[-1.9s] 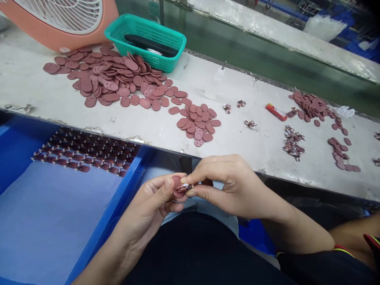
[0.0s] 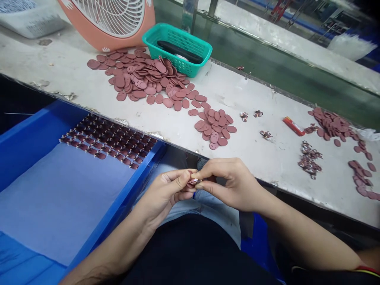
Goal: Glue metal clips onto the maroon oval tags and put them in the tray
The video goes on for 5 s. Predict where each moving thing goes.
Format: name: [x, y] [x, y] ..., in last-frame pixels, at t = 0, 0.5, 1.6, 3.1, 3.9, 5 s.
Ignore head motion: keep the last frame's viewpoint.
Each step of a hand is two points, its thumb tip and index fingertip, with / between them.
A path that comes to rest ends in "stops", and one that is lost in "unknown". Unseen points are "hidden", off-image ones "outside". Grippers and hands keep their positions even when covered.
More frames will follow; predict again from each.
translucent glue bottle: [236, 92] [236, 92] [236, 92] [236, 92] [232, 142] [274, 179]
maroon oval tag: [191, 179] [186, 177] [159, 155] hidden [109, 158] [109, 158]
shiny metal clip: [194, 183] [192, 176] [153, 167] hidden [104, 155] [104, 155]
maroon oval tag: hidden hidden hidden hidden [214, 136] [181, 165]
left hand: [197, 173]/[198, 173] [189, 168]/[190, 172] [159, 166]/[154, 169] [140, 145]/[130, 129] [207, 148]/[214, 129] [175, 166]/[184, 157]
right hand: [198, 185]/[193, 183] [197, 184]/[190, 163] [156, 169]/[150, 160] [244, 99]/[256, 87] [214, 148]/[220, 139] [271, 184]/[255, 160]

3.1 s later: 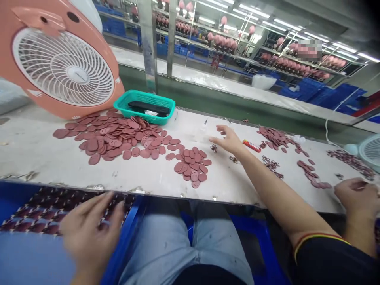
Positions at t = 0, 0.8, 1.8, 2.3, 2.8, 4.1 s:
translucent glue bottle: [203, 135] [210, 183] [249, 213] [243, 227] [234, 245] hidden
maroon oval tag: hidden [193, 184] [168, 229] [176, 236] stops
left hand: [121, 209]/[108, 196] [190, 197]/[192, 177] [162, 234]/[170, 215] [173, 239]/[175, 220] stops
right hand: [209, 138]/[215, 127] [196, 194]/[200, 183] [247, 225]/[231, 199] unknown

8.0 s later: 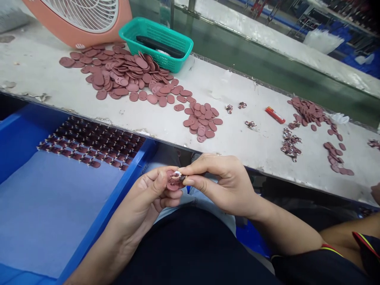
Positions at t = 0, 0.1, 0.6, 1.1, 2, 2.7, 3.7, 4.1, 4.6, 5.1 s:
maroon oval tag: [173, 181] [173, 182] [172, 185] [172, 186] [168, 181] [164, 179] [139, 160] [99, 170] [103, 169] [104, 160]
shiny metal clip: [178, 177] [178, 177] [178, 193] [179, 197] [172, 187] [169, 182] [130, 173] [92, 168] [94, 168] [100, 157]
left hand: [173, 173]/[175, 177] [172, 173]/[175, 176] [172, 180]/[176, 178] [171, 180]/[176, 177] [167, 174]/[172, 175] [161, 173]/[169, 172] [135, 171]/[129, 175] [95, 168]/[93, 171] [102, 164]/[99, 168] [153, 147]/[152, 133]
right hand: [183, 180]/[178, 178] [184, 181]/[178, 178] [183, 194]/[174, 192] [185, 193]/[169, 189] [177, 188]/[169, 184] [171, 183]/[163, 181] [135, 178]/[126, 170] [151, 182]/[143, 179] [185, 163]/[176, 157] [222, 95]/[235, 80]

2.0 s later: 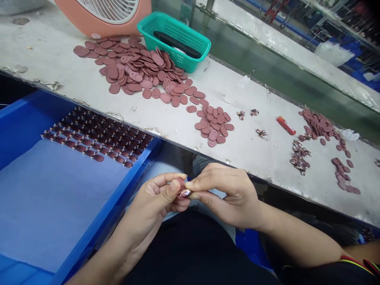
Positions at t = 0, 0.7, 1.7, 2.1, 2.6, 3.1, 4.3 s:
translucent glue bottle: [233, 90] [233, 90] [233, 90] [233, 90] [233, 90] [233, 90] [212, 166]
maroon oval tag: [180, 186] [176, 183] [151, 160] [103, 164] [106, 163] [113, 157] [113, 157]
shiny metal clip: [185, 192] [182, 187] [141, 174] [96, 162] [97, 161] [109, 153] [109, 153]
left hand: [183, 180]/[185, 180] [177, 178]/[182, 177] [150, 174]/[142, 177] [100, 162]/[97, 165] [106, 158]/[102, 162] [163, 147]/[164, 132] [185, 175]/[183, 168]
right hand: [192, 195]/[186, 192] [187, 190]/[179, 187] [147, 180]/[141, 171] [161, 185]/[155, 181] [197, 167]/[190, 161] [237, 99]/[251, 86] [214, 164]/[210, 155]

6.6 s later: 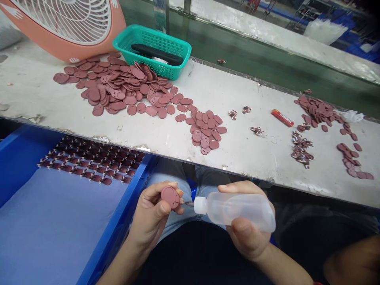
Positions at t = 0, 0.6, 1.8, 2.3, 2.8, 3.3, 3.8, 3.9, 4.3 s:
translucent glue bottle: [236, 210] [237, 205] [221, 91] stops
maroon oval tag: [170, 197] [171, 199] hidden hidden [169, 171] [173, 206] stops
shiny metal clip: [221, 62] [221, 62] [221, 62] [279, 48] outside [182, 196] [182, 199] stops
right hand: [238, 220]/[225, 191] [238, 212]/[226, 187] [208, 89]/[214, 78] [261, 60]/[263, 60] [281, 62]/[278, 61] [185, 209]/[183, 199] [185, 211]/[182, 206] [185, 211]/[181, 206] [183, 212]/[180, 210]

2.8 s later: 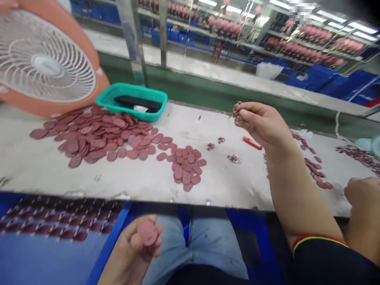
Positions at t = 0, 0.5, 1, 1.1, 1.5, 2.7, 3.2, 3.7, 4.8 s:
maroon oval tag: [147, 232] [149, 282] [153, 278] [153, 278] [149, 280] outside outside outside outside
shiny metal clip: [238, 113] [159, 266] [159, 269] [159, 270] [158, 274] outside [158, 280] [148, 279] outside
left hand: [147, 234]/[153, 222] outside/[157, 272] [147, 279]/[161, 269] [148, 278]/[161, 267] [145, 281]/[157, 273] outside [140, 280]/[158, 283] outside/[147, 284] outside/[152, 280]
right hand: [233, 114]/[231, 113] outside/[157, 272] outside/[155, 284] outside outside outside outside outside outside

